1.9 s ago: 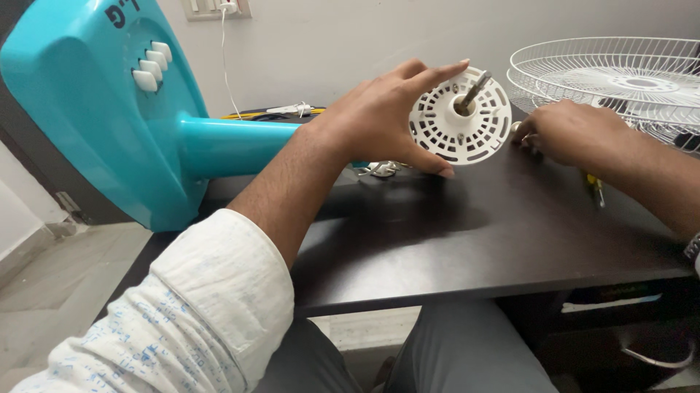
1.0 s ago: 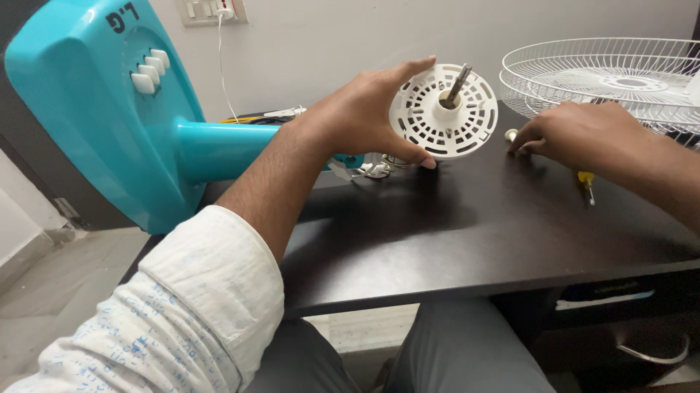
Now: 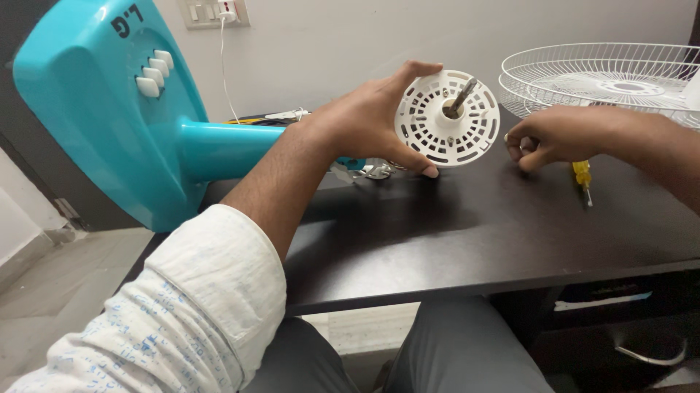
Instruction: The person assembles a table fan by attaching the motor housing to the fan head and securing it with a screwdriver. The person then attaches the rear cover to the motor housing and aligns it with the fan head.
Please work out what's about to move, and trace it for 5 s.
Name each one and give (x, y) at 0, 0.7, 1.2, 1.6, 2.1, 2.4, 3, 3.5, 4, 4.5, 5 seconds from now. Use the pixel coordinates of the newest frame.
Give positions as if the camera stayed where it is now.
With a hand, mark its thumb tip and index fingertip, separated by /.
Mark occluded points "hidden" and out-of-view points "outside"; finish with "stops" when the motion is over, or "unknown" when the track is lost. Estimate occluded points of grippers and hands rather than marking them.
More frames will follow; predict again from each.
small metal screw: (516, 159) (516, 99) (477, 108) (468, 114) (469, 116) (467, 114) (466, 113) stops
right hand: (524, 170)/(525, 162) (520, 109)/(521, 106) (483, 113)/(484, 101) (472, 121)/(476, 108) (479, 122)/(483, 112) (478, 120)/(483, 113) (471, 118)/(477, 111) (474, 126)/(481, 115) (472, 122)/(468, 104) (470, 122)/(474, 110) (464, 119)/(472, 111)

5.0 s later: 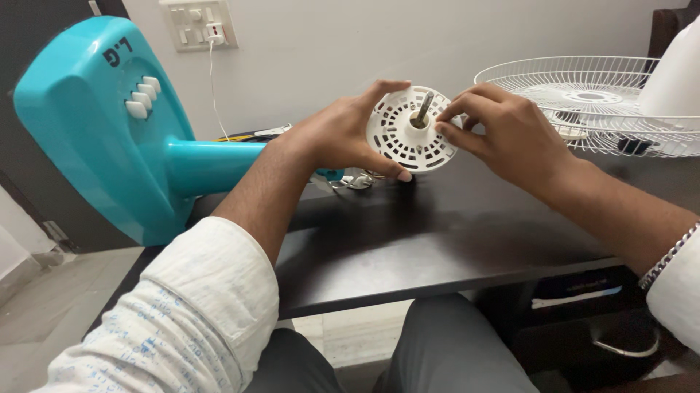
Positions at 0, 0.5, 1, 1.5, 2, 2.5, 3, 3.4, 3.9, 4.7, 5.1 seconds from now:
yellow-handled screwdriver: hidden hidden hidden hidden hidden hidden hidden hidden (541, 172) (546, 88) (502, 82)
right hand: (440, 131)/(447, 122) (438, 139)/(446, 126) (440, 141)/(449, 130) (442, 142)/(451, 130) (440, 138)/(449, 126) (440, 140)/(450, 126) (442, 139)/(446, 128) (448, 131)/(462, 118) (517, 176)/(526, 167) (528, 67)/(539, 70) (499, 61)/(521, 53)

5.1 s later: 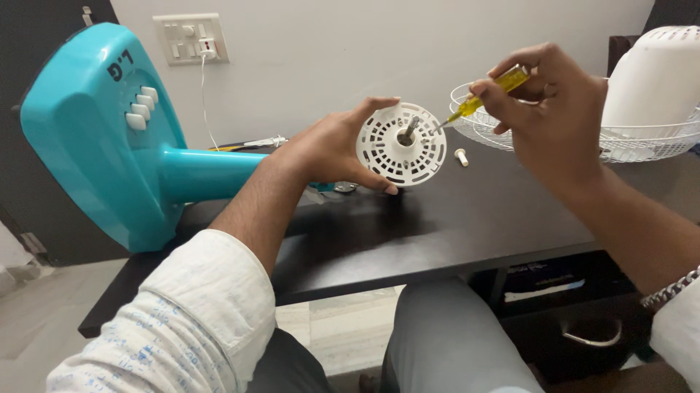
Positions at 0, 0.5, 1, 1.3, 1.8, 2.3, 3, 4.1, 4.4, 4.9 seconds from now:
teal table fan with white motor housing: (203, 176) (204, 179) (193, 170) (174, 152) (162, 152) (176, 165) (161, 156) (210, 175) stops
yellow-handled screwdriver: (481, 98) (491, 121) (456, 138) (456, 134) (456, 131) (455, 130) (458, 131) (503, 99) (552, 78) (488, 88)
left hand: (387, 197)/(395, 99) (389, 199)/(393, 97) (362, 189)/(358, 89) (272, 215)/(268, 171) (272, 202)/(277, 163) (275, 207)/(276, 174) (275, 207)/(282, 159) (404, 188)/(379, 86) stops
right hand: (479, 79)/(499, 72) (488, 81)/(492, 71) (417, 130)/(438, 123) (426, 116)/(439, 118) (430, 123)/(444, 117) (427, 124)/(441, 119) (428, 125)/(443, 121) (490, 94)/(494, 98) (595, 56)/(540, 100) (523, 62)/(488, 102)

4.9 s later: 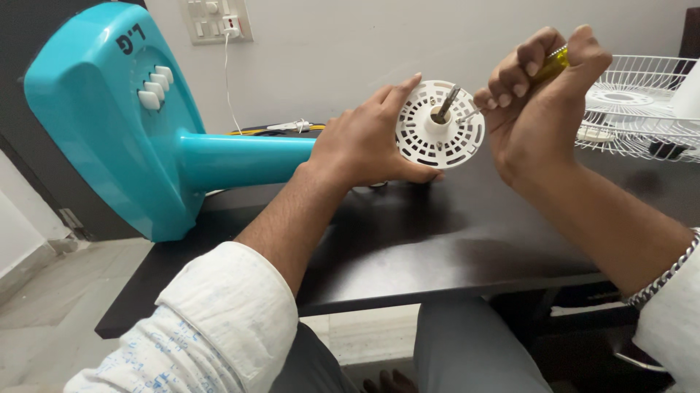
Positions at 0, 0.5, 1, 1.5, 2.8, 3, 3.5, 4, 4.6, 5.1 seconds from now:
yellow-handled screwdriver: (541, 71) (499, 86) (487, 95) (478, 100) (483, 92) stops
right hand: (589, 39)/(539, 87) (551, 37)/(523, 51) (496, 107)/(481, 51) (485, 107)/(466, 56) (481, 98)/(476, 52) (477, 103)/(471, 62) (500, 77)/(484, 37) (497, 88)/(477, 51) (478, 93)/(475, 49) (488, 88)/(488, 63)

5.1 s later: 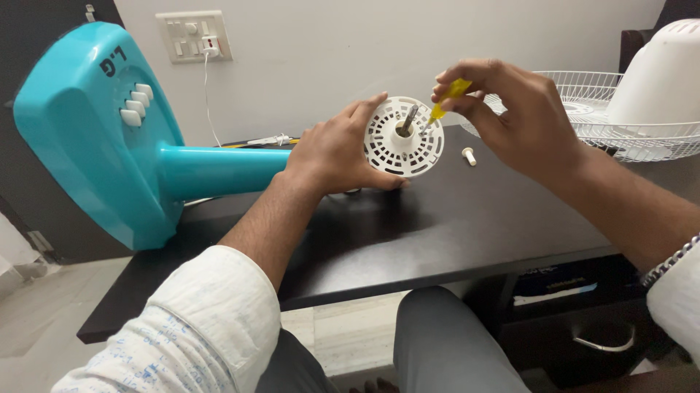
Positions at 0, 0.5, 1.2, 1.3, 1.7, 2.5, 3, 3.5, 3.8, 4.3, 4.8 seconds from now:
yellow-handled screwdriver: (443, 104) (451, 95) (445, 99) (443, 98) (450, 99) (438, 125) (452, 136) (448, 130) (446, 127) (427, 118) (418, 123)
right hand: (450, 100)/(448, 79) (432, 106)/(449, 70) (440, 92)/(436, 61) (434, 91)/(436, 66) (442, 88)/(457, 67) (449, 131)/(451, 78) (450, 140)/(470, 120) (445, 129)/(465, 110) (442, 128)/(461, 106) (439, 111)/(419, 69) (418, 118)/(401, 88)

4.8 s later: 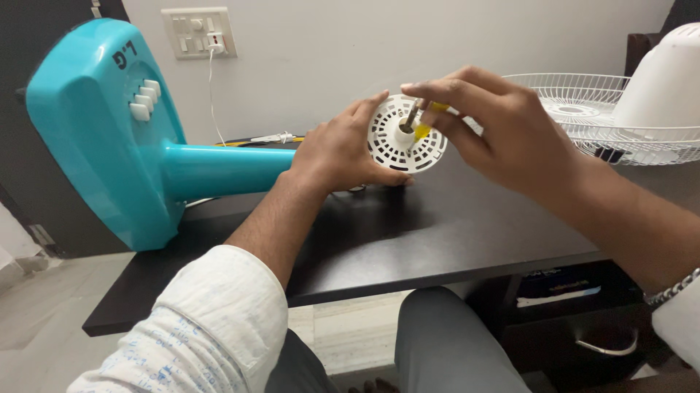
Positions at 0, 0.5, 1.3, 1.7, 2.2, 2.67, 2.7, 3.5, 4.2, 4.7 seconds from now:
right hand: (426, 119)/(409, 89) (427, 126)/(414, 104) (445, 112)/(430, 80) (449, 103)/(435, 78) (436, 118)/(428, 86) (443, 105)/(430, 79) (442, 106)/(430, 80) (438, 107)/(424, 77) (426, 126)/(414, 103) (422, 122)/(415, 93)

